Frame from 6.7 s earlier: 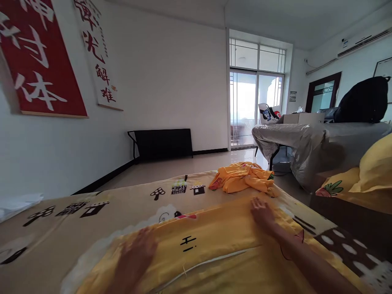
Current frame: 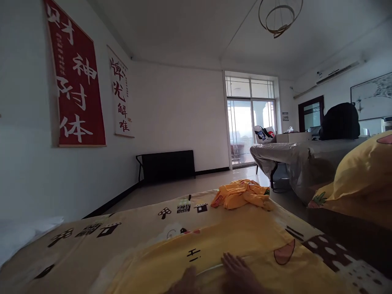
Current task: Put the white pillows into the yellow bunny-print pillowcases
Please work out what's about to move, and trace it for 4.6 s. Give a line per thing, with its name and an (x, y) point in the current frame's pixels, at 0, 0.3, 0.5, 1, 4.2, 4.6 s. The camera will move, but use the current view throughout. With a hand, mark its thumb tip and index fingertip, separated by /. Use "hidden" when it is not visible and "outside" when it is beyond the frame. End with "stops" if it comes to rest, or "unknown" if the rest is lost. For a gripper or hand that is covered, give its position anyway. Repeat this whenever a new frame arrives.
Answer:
right hand: (230, 284)/(223, 263) outside/(217, 282) (274, 286)/(266, 268) (323, 291)/(312, 268) (262, 232)/(260, 224) (209, 248)/(207, 242)

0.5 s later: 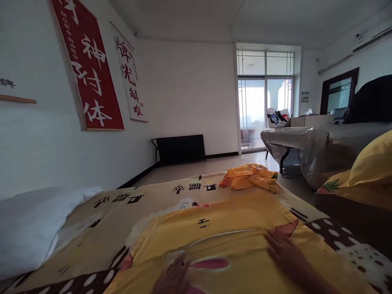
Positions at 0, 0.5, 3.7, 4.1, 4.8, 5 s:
left hand: (179, 285)/(188, 264) outside (158, 238)/(159, 232) (208, 219)/(207, 213) (166, 225)/(161, 222) (170, 225)/(169, 218)
right hand: (269, 251)/(263, 237) (314, 260)/(307, 242) (263, 209)/(262, 202) (214, 217)/(212, 213) (263, 201)/(262, 195) (258, 209)/(255, 202)

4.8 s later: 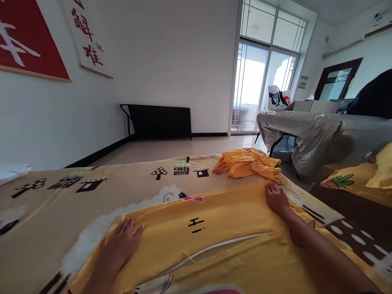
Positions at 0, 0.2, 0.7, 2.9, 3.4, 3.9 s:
white pillow: hidden hidden hidden hidden (266, 169) (283, 242)
left hand: (137, 227)/(131, 221) (145, 229)/(143, 216) (139, 234)/(132, 226) unknown
right hand: (268, 194)/(265, 186) (263, 205)/(259, 195) (289, 219)/(283, 206) (271, 219)/(266, 205) (276, 198)/(249, 191) outside

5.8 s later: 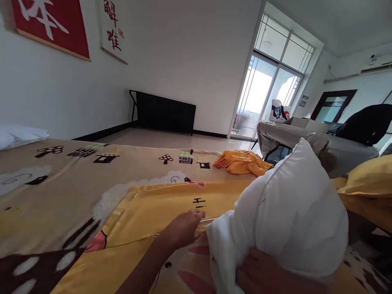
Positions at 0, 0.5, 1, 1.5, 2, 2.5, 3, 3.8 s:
white pillow: (288, 222) (276, 209) (281, 217) (273, 217) (265, 210) (265, 208) (264, 209) (267, 211)
yellow bunny-print pillowcase: (168, 229) (188, 242) (164, 250) (181, 249) (181, 246) (172, 247) stops
left hand: (198, 231)/(205, 226) (216, 218)/(215, 225) (224, 236)/(225, 195) (218, 211)/(220, 214) (205, 195)/(202, 203) (208, 196)/(208, 193) (209, 196)/(207, 201) (208, 196)/(202, 204)
right hand: (237, 284)/(246, 285) (274, 202)/(270, 204) (238, 202)/(236, 206) (245, 226)/(231, 202) (244, 216)/(235, 212) (238, 196)/(240, 203) (240, 209)/(238, 206) (219, 217)/(206, 198)

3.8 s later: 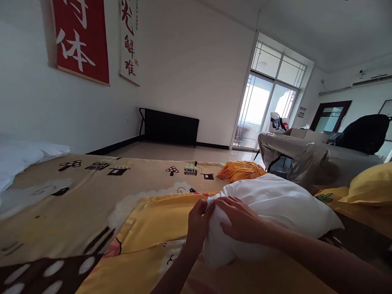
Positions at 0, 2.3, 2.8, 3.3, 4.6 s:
white pillow: (269, 216) hidden (319, 178) (322, 179) hidden
yellow bunny-print pillowcase: (181, 243) (181, 243) (231, 240) (227, 242) (245, 224)
left hand: (216, 203)/(210, 211) (239, 262)/(237, 242) (236, 257)/(236, 251) (237, 257)/(237, 251) (218, 217)/(225, 217)

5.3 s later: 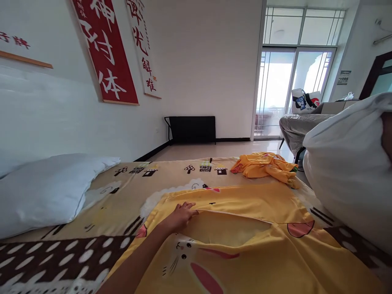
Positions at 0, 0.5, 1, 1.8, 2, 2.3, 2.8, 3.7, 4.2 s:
white pillow: hidden (300, 188) (265, 214) (239, 220) (244, 228) (250, 231) (264, 225) (286, 223) (291, 233)
yellow bunny-print pillowcase: (224, 238) (215, 237) (196, 244) (179, 243) (176, 246) (174, 257) (183, 273) (202, 280) outside
left hand: (188, 216)/(199, 215) (194, 218)/(203, 215) (189, 221)/(199, 216) (187, 215)/(193, 216) (188, 215)/(191, 219) (186, 211)/(197, 207) (190, 214)/(199, 211) (177, 227)/(183, 218) (195, 219)/(196, 214)

